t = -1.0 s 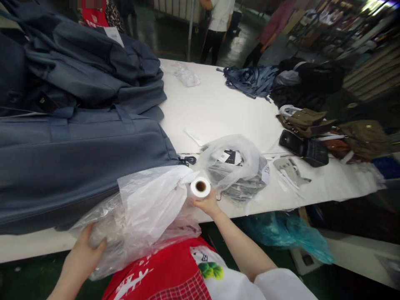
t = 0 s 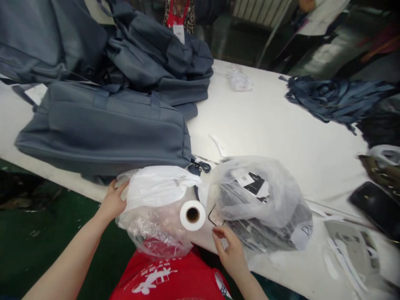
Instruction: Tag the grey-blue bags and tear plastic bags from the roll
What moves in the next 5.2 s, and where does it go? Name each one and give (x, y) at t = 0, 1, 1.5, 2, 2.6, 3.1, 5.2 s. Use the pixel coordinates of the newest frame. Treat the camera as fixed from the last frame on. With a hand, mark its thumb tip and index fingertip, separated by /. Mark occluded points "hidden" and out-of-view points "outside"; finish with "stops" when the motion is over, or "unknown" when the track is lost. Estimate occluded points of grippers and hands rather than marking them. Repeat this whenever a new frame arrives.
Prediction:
large clear stuffed plastic bag: (155, 227) (50, 280) stops
bunch of thin white plastic bags: hidden hidden hidden hidden hidden (39, 173) (78, 214)
left hand: (126, 196)/(126, 185) (143, 196)/(136, 196) (97, 181)/(106, 188) (39, 193)/(68, 186) (96, 180)/(99, 190) outside/(2, 164) (70, 194)/(77, 196)
right hand: (216, 236)/(213, 231) (132, 205)/(125, 191) (212, 156)/(214, 164) (115, 222)/(110, 194) (139, 192)/(147, 194) (183, 165)/(183, 172) (235, 179)/(243, 174)

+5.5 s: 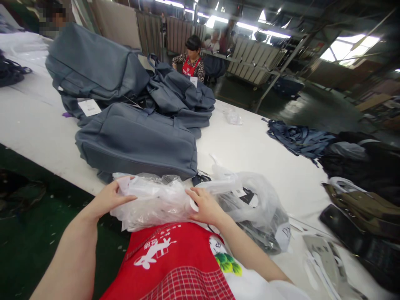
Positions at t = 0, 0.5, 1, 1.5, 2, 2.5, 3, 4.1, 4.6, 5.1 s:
roll of white plastic bags: (193, 203) (207, 188) (211, 187) (217, 184) (217, 184) (217, 184) (217, 184) (210, 184) (205, 168) (208, 182)
bunch of thin white plastic bags: (127, 187) (117, 205) (118, 203) (120, 197) (119, 197) (119, 165) (168, 184) (170, 170) (172, 163) hidden
left hand: (136, 195)/(133, 179) (138, 195)/(132, 199) (138, 185)/(132, 194) (134, 178)/(133, 185) (125, 180)/(125, 186) (148, 174)/(142, 179) (184, 182)/(183, 185) unknown
right hand: (191, 213)/(190, 189) (211, 193)/(210, 180) (197, 193)/(194, 176) (180, 187)/(180, 174) (186, 178)/(185, 186) (191, 174)/(190, 183) (195, 195)/(190, 179) (206, 179)/(208, 181) (196, 196)/(198, 193) (204, 191)/(208, 176)

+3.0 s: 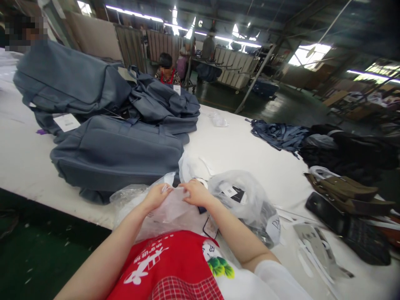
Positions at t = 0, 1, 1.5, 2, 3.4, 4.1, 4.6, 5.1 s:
roll of white plastic bags: (201, 183) (198, 187) (191, 172) (197, 186) hidden (193, 180) stops
bunch of thin white plastic bags: (156, 193) (158, 179) (158, 172) hidden (100, 187) (86, 194) (118, 219) (131, 203)
right hand: (185, 201)/(179, 186) (195, 183)/(197, 185) (186, 202)/(188, 198) (194, 195)/(197, 180) (150, 165)/(146, 158) (153, 190)/(148, 190) (170, 245)/(162, 243) unknown

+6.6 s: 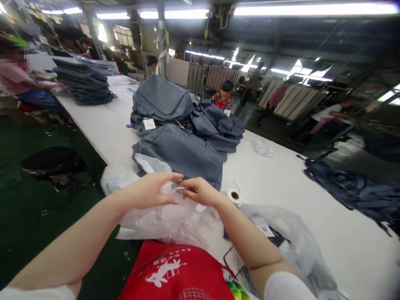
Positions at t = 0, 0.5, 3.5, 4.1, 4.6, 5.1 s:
roll of white plastic bags: (233, 197) (233, 197) (233, 197) (233, 197) (228, 209) (235, 222)
bunch of thin white plastic bags: (153, 204) (169, 203) (175, 198) (152, 214) (177, 226) (200, 236)
left hand: (173, 192)/(176, 176) (181, 187)/(175, 197) (176, 197)/(173, 197) (157, 204)/(155, 209) unknown
right hand: (181, 193)/(179, 195) (191, 187)/(188, 193) unknown

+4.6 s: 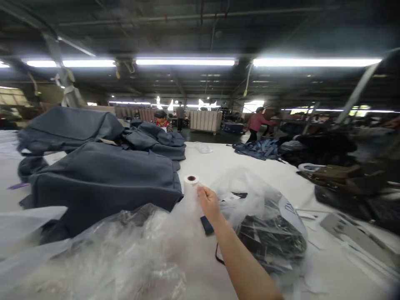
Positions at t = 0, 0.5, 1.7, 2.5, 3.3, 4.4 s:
roll of white plastic bags: (191, 194) (198, 194) (189, 201) (182, 205) (178, 207) (174, 215)
bunch of thin white plastic bags: (126, 247) (169, 241) (122, 257) (112, 277) (80, 293) outside
right hand: (199, 187)/(201, 199) (161, 226)/(163, 227) (181, 194)/(183, 192) (171, 196)/(174, 195) (170, 204)/(172, 200) (169, 205)/(159, 193)

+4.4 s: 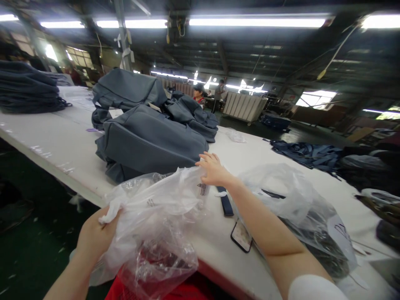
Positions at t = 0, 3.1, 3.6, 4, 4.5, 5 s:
roll of white plastic bags: (203, 188) (225, 173) (225, 173) (220, 176) (220, 182) (224, 188)
large clear stuffed plastic bag: (159, 258) (165, 197) (162, 198) (160, 199) (157, 201) (153, 195)
left hand: (120, 210)/(120, 210) (166, 203)/(169, 195) unknown

